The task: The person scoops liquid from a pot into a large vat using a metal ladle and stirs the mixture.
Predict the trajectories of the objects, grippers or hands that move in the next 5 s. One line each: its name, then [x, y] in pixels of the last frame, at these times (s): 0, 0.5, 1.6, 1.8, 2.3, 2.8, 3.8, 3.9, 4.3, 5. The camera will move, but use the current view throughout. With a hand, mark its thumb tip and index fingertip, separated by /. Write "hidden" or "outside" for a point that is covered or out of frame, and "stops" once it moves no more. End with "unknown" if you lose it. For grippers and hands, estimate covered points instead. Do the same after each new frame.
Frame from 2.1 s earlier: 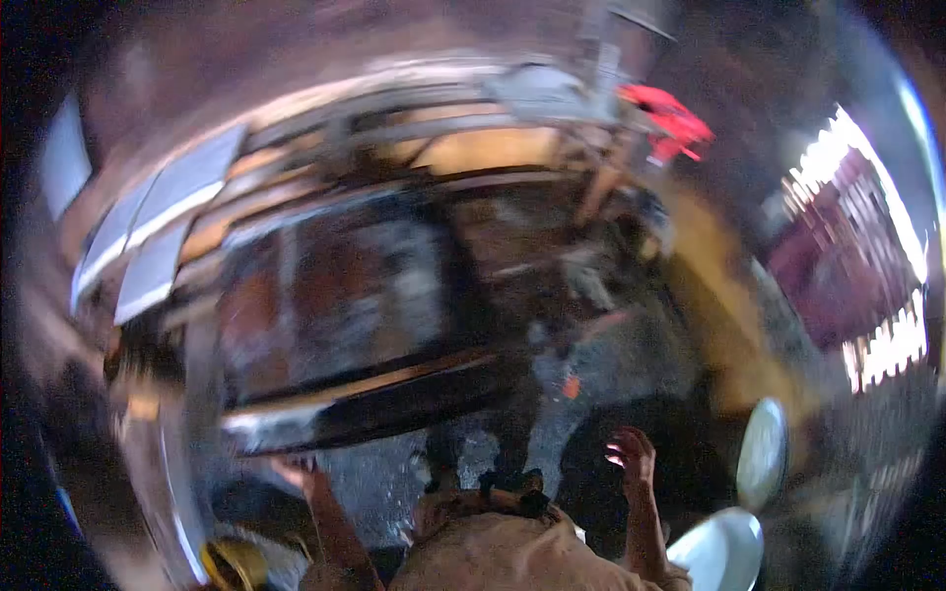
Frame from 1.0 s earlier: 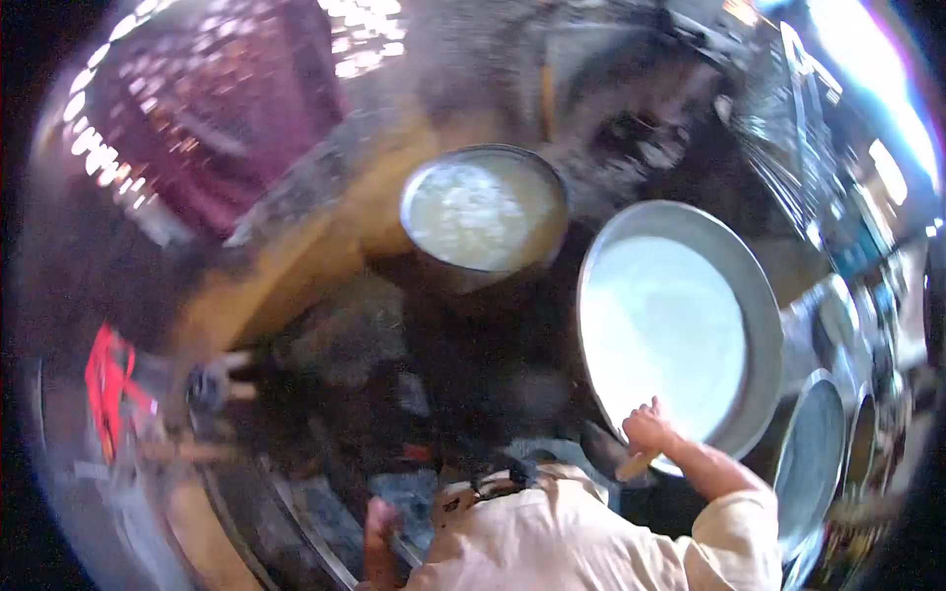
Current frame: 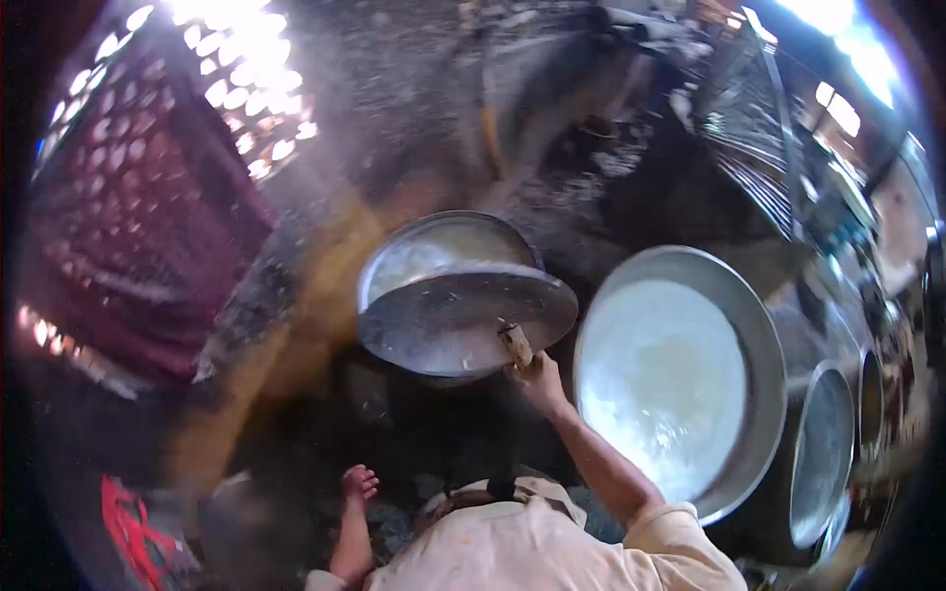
metal ladle with wooden handle: [470, 322] [471, 270] [444, 291] [487, 288] [662, 383] [663, 416] [492, 256] [481, 288] [438, 296] [643, 347]
left hand: [360, 468]/[365, 465] [388, 524]/[398, 523] [325, 443]/[335, 449] [342, 426]/[350, 431] [399, 415]/[401, 418] [408, 388]/[404, 391] [317, 471]/[325, 479] [319, 481]/[328, 489] [317, 465]/[329, 472] [388, 397]/[391, 399]
right hand: [513, 371]/[520, 362] [500, 316]/[506, 309] [447, 338]/[451, 340] [503, 345]/[510, 345] [660, 444]/[664, 447] [629, 451]/[632, 452] [511, 283]/[518, 284] [494, 308]/[498, 316] [437, 342]/[441, 342] [650, 418]/[654, 420]

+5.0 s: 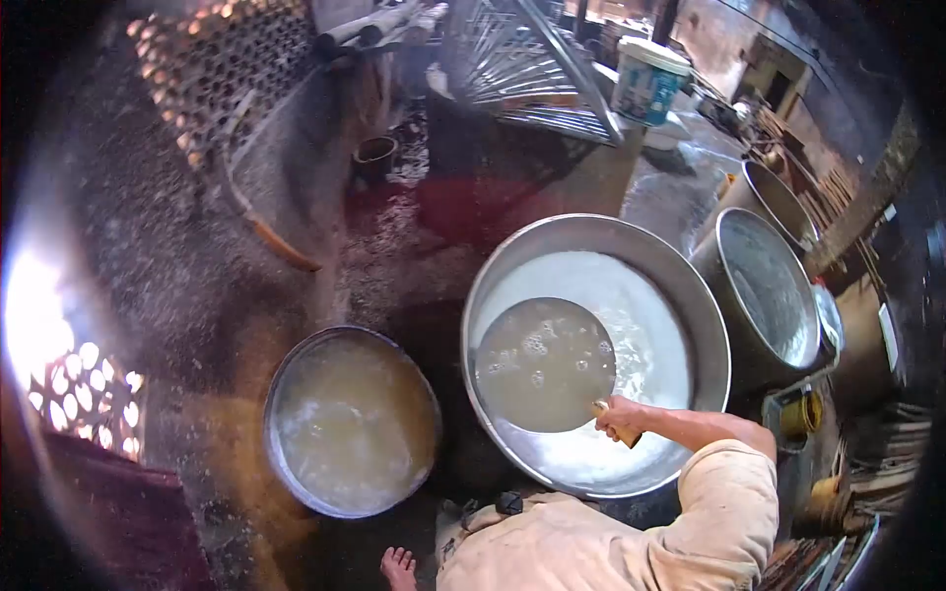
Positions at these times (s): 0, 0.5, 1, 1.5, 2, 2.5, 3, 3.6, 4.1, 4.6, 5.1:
metal ladle with wooden handle: [545, 365] [606, 388] [530, 361] [344, 347] [362, 439] [383, 401] [592, 371] [585, 385] [386, 327] [374, 413] [333, 420]
left hand: [387, 549]/[391, 546] [390, 550]/[392, 548] [376, 543]/[378, 542] outside outside [390, 582]/[398, 581] [403, 554]/[407, 547] [382, 530]/[382, 529] [372, 560]/[375, 558] outside outside
right hand: [595, 427]/[599, 425] [602, 444]/[606, 442] [525, 425]/[531, 430] [387, 365]/[401, 365] [398, 474]/[400, 479] [452, 455]/[456, 449] [621, 432]/[625, 431] [557, 433]/[561, 435] [427, 395]/[434, 396] [400, 444]/[403, 448] [379, 469]/[380, 468]

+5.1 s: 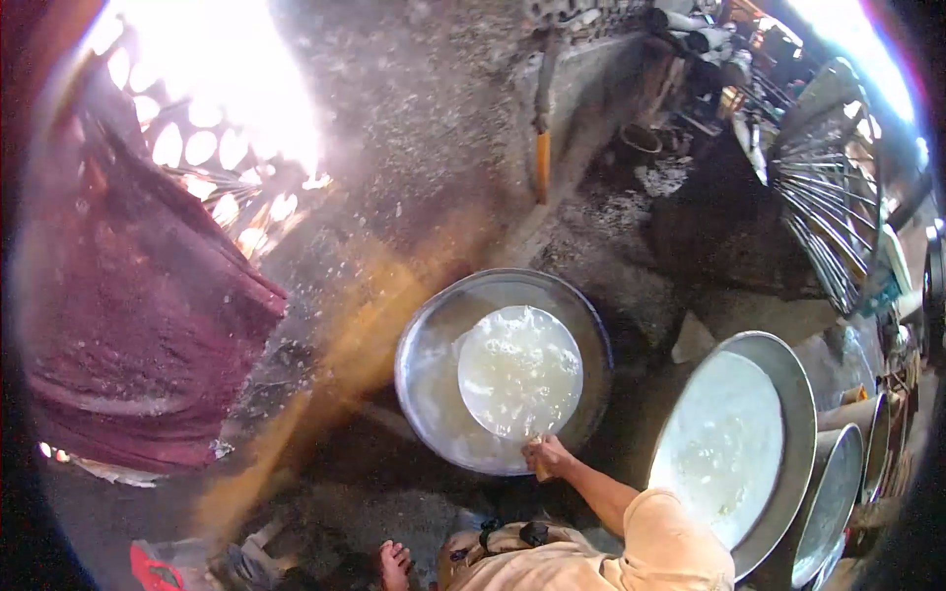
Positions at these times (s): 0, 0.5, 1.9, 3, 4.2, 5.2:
metal ladle with wooden handle: [520, 374] [708, 435] [628, 336] [580, 386] [708, 503] [718, 419]
left hand: [384, 545]/[388, 541] [456, 517]/[461, 511] [423, 515]/[424, 513] [400, 535]/[407, 530] [554, 492]/[547, 487] [594, 490]/[591, 481]
right hand: [529, 445]/[530, 446] [700, 511]/[702, 510] [629, 417]/[635, 414] [591, 466]/[592, 464] [674, 543]/[676, 541] [739, 446]/[741, 433]

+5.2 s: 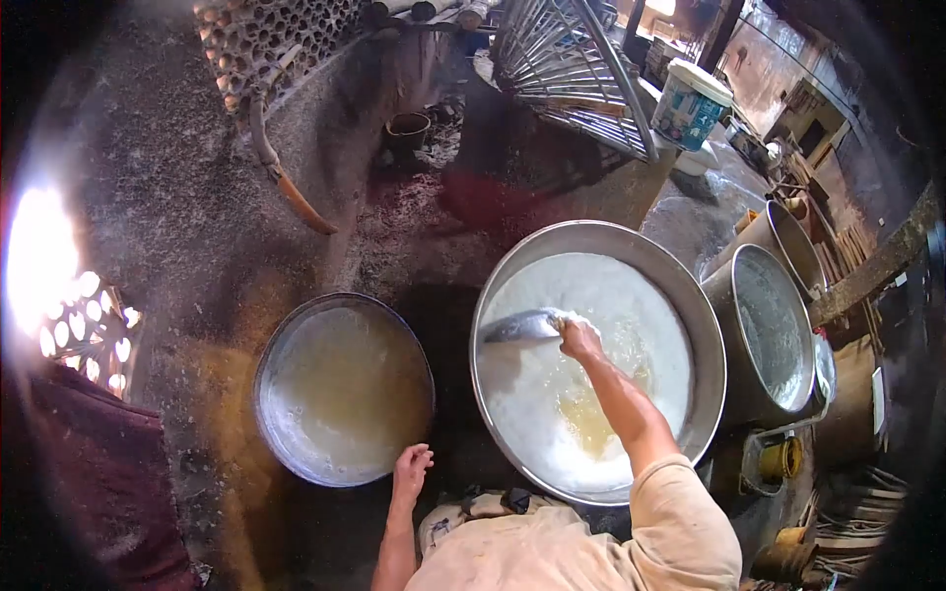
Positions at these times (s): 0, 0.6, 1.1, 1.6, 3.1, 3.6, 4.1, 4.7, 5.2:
metal ladle with wooden handle: [526, 328] [597, 405] [693, 406] [656, 375] [540, 366] [614, 425] [697, 389] [619, 394] [555, 421]
left hand: [429, 451]/[428, 445] [466, 434]/[466, 428] [501, 436]/[473, 412] [501, 436]/[474, 412] [494, 423]/[474, 401] [492, 421]/[472, 405] [502, 438]/[478, 419] stops
right hand: [569, 339]/[566, 326] [624, 424]/[625, 414] [731, 420]/[727, 410] [694, 387]/[692, 383] [578, 381]/[578, 367] [642, 441]/[640, 429] [733, 409]/[733, 398] [652, 419]/[652, 415] [595, 458]/[598, 446]

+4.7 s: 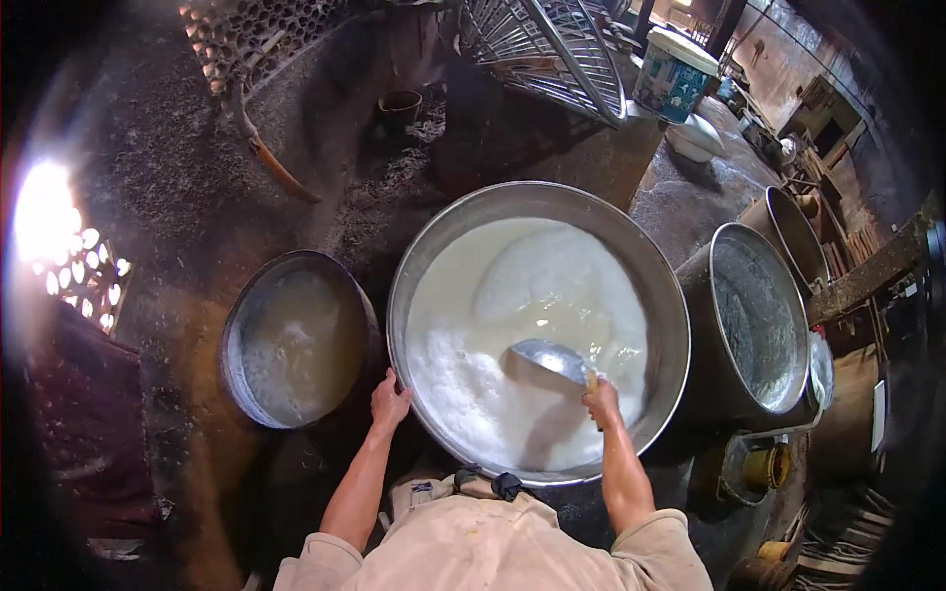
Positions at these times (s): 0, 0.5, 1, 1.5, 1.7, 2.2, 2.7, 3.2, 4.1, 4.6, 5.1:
metal ladle with wooden handle: [553, 362] [470, 379] [444, 287] [503, 370] [540, 397] [634, 372] [568, 360] [481, 382] [477, 349] [561, 416] [627, 337]
right hand: [588, 395]/[591, 391] [505, 425]/[514, 413] [490, 313]/[494, 295] [537, 388]/[540, 378] [571, 419]/[574, 409] [684, 401]/[681, 382] [602, 393]/[605, 387] [512, 426]/[519, 417] [514, 368]/[518, 357] [605, 438]/[606, 426] [658, 378]/[662, 362]

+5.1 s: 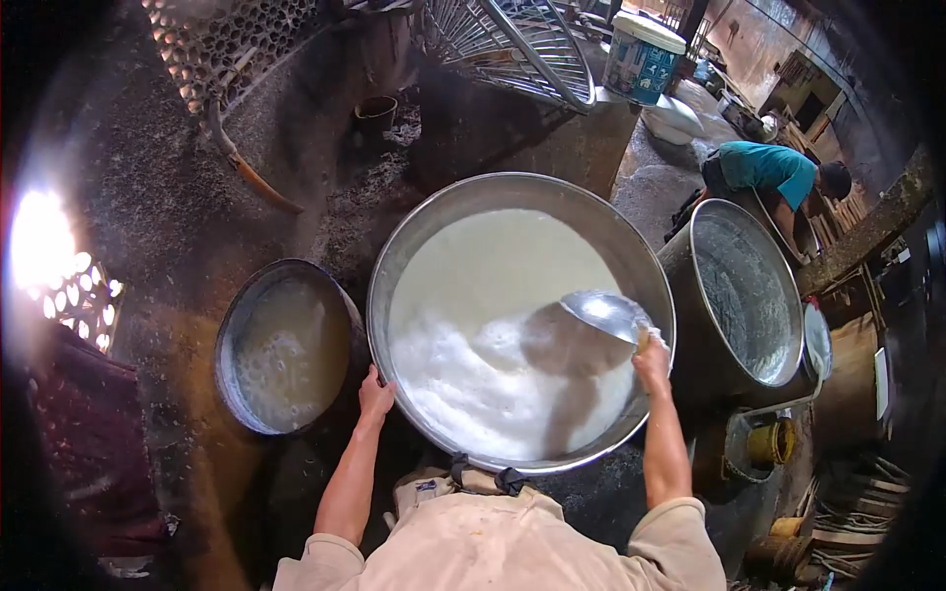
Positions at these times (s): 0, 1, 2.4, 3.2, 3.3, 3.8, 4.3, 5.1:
metal ladle with wooden handle: [608, 318] [445, 351] [585, 386] [522, 356] [504, 365] [443, 351] [447, 309] [572, 402]
right hand: [643, 356]/[646, 340] [494, 394]/[500, 377] [645, 407]/[639, 391] [556, 388]/[559, 383] [538, 398]/[543, 393] [493, 391]/[500, 373] [486, 323]/[489, 311] [623, 421]/[621, 408]

